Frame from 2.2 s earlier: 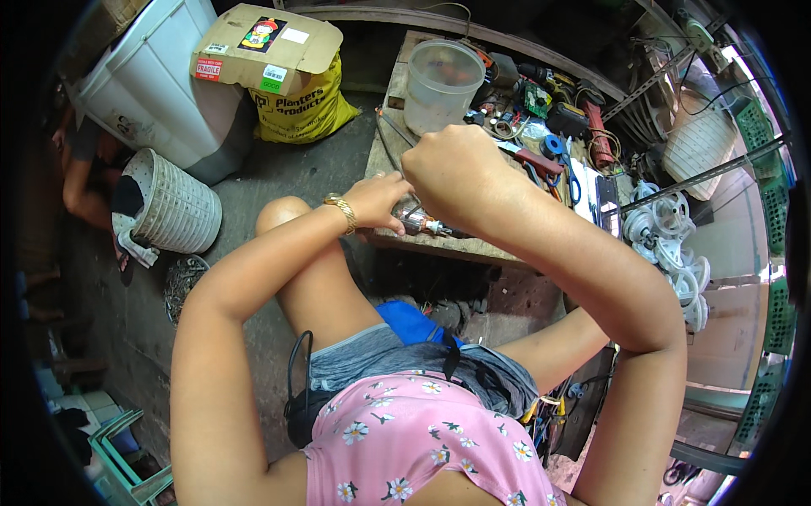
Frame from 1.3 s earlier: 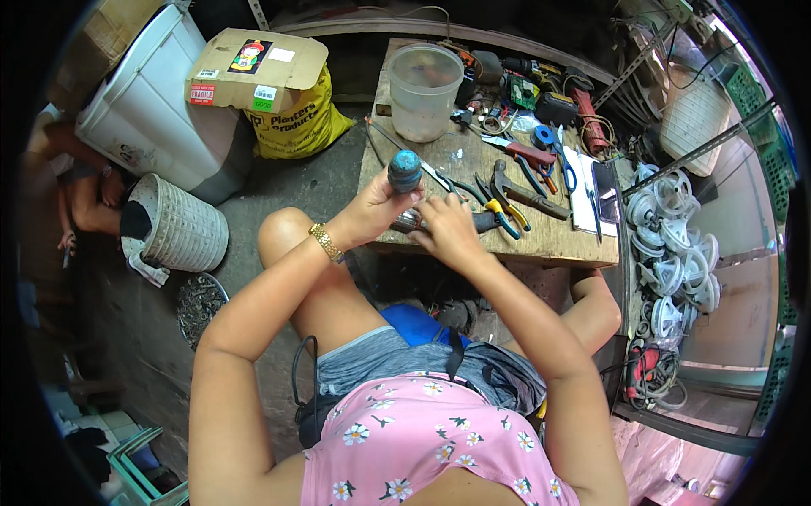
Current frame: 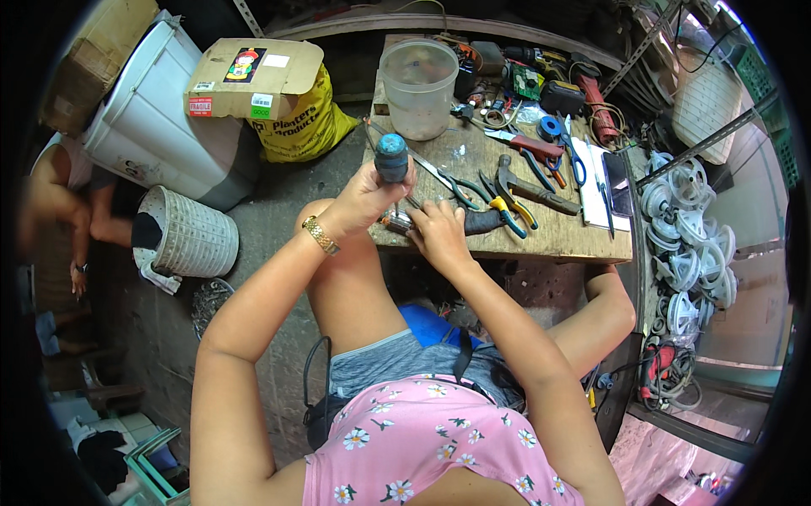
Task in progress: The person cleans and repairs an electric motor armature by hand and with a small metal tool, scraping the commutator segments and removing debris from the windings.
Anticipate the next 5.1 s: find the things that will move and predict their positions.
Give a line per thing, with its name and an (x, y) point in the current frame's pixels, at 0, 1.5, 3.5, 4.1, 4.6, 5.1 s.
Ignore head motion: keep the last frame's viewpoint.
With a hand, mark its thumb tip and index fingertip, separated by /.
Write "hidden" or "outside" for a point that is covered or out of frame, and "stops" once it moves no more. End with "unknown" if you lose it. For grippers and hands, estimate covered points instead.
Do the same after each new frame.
copper-wound motor armature: (399, 223) (395, 228) (415, 222) (396, 223) (400, 206) (402, 200)
blue-handled screwdriver: (392, 162) (391, 161) (443, 230) (484, 240) (496, 233) (489, 237)
claw hammer: (530, 191) (441, 91) (545, 192) stops
left hand: (415, 190)/(403, 183) (410, 192)/(401, 185) (432, 232)/(434, 189) (394, 237)/(399, 209) (380, 179)/(416, 174) (378, 178)/(406, 161)
right hand: (413, 233)/(411, 212) (458, 106)/(468, 94) (427, 214)/(420, 208) (506, 259)/(496, 225) (510, 261)/(504, 230) (497, 263)/(499, 232)

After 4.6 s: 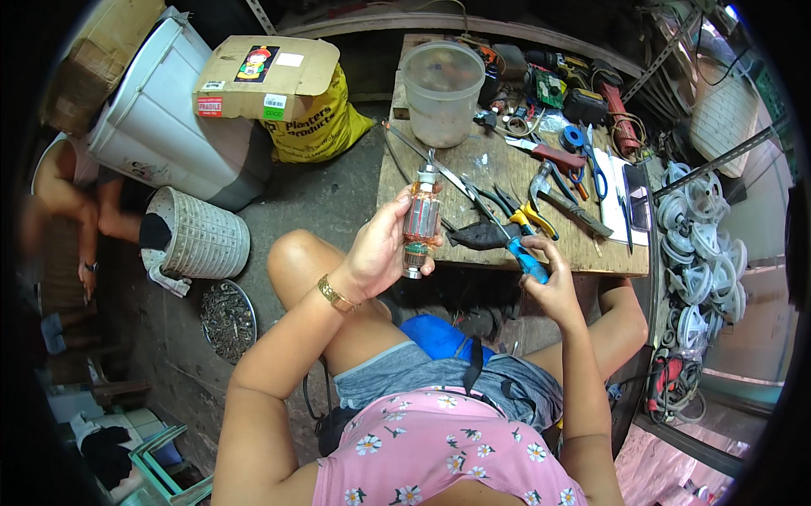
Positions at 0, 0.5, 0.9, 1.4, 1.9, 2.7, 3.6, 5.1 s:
copper-wound motor armature: (421, 221) (425, 219) (437, 214) (451, 204) (454, 201) (406, 228) (403, 233) (406, 238)
blue-handled screwdriver: (516, 248) (508, 250) (504, 250) (505, 250) (505, 251) (487, 305) (471, 300) (486, 276)
left hand: (400, 194)/(438, 188) (400, 195)/(429, 177) (407, 185)/(448, 166) (428, 177)/(461, 160) (421, 177)/(460, 166) (410, 214)/(410, 214) (404, 249)/(414, 228) (404, 251)/(414, 232)
right hand: (528, 276)/(524, 245) (515, 277)/(518, 245) (513, 275)/(517, 244) (514, 276)/(517, 244) (512, 275)/(516, 244) (494, 328)/(498, 295) (481, 322)/(479, 290) (507, 304)/(489, 270)

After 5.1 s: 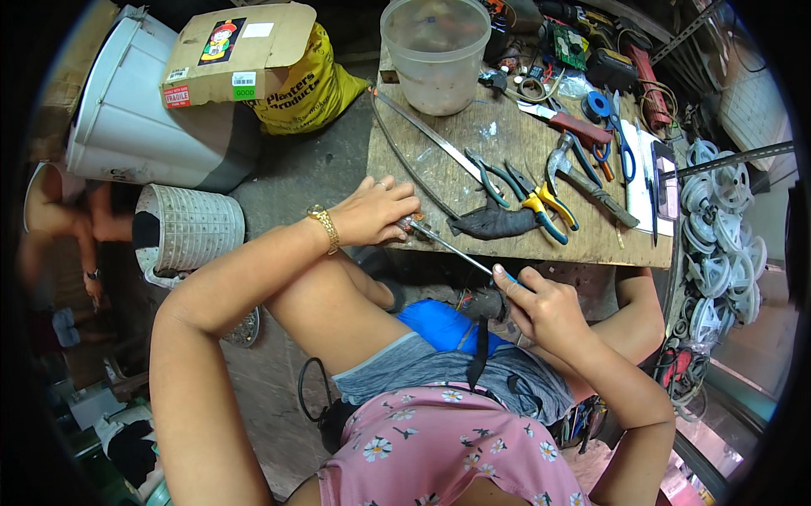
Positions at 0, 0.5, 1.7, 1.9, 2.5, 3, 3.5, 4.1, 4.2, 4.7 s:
copper-wound motor armature: (404, 221) (405, 218) (405, 214) (403, 213) (454, 194) (470, 200) (482, 190) (448, 149) (454, 146) (444, 156)
blue-handled screwdriver: (494, 273) (492, 277) (489, 296) (482, 304) (573, 190) (557, 196) (582, 215) (559, 152) stops
green-handled cutting pliers: (489, 175) (489, 175) (489, 175) (489, 175) (489, 175) (489, 175) (489, 175) (489, 175) (495, 176) (569, 146)
left hand: (401, 237)/(413, 215) (401, 236)/(412, 215) (403, 232)/(406, 208) (404, 231)/(406, 207) (479, 234)/(459, 176) (498, 243)/(486, 157) (487, 225)/(496, 147) (444, 148)/(465, 118) (453, 159)/(469, 116) (462, 189)/(463, 123)
right hand: (516, 305)/(498, 269) (511, 300)/(497, 271) (498, 298)/(492, 267) (491, 299)/(485, 270) (569, 214)/(575, 180) (558, 217)/(564, 185) (573, 235)/(583, 206) (504, 186)/(515, 168) (487, 190)/(499, 176) (534, 178)/(543, 177)

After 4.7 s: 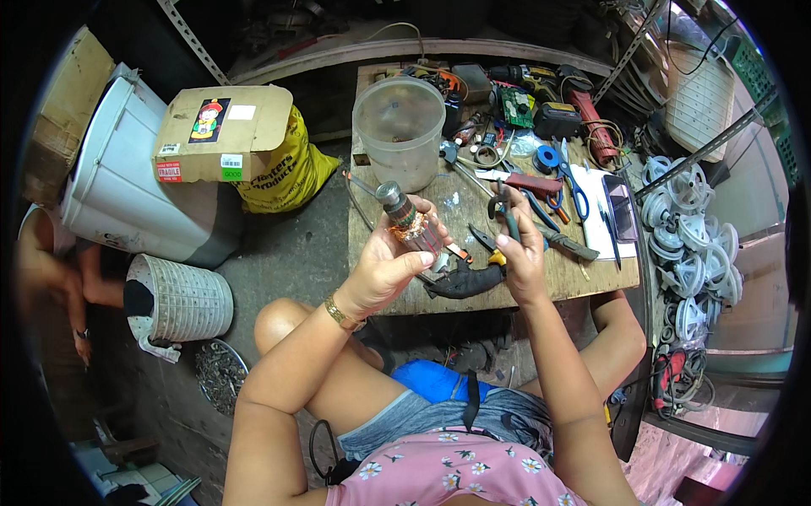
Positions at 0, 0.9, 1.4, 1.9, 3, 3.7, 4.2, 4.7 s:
copper-wound motor armature: (416, 233) (397, 253) (407, 251) (423, 237) (437, 252) (436, 254) (429, 240) (422, 235)
green-handled cutting pliers: (507, 215) (489, 294) (497, 293) (545, 266) (525, 272) (533, 269) (515, 274) (508, 283)
left hand: (433, 258)/(429, 203) (423, 239)/(407, 225) (425, 246)/(418, 227) (438, 260)/(431, 211) (449, 263)/(452, 226) (426, 255)/(451, 220) (405, 220)/(439, 206) (397, 218)/(420, 199)
right hand: (493, 238)/(502, 236) (475, 307)/(467, 288) (465, 308)/(457, 300) (500, 276)/(491, 261) (512, 260)/(510, 254) (525, 257)/(517, 245) (513, 284)/(504, 260) (503, 293)/(498, 274)

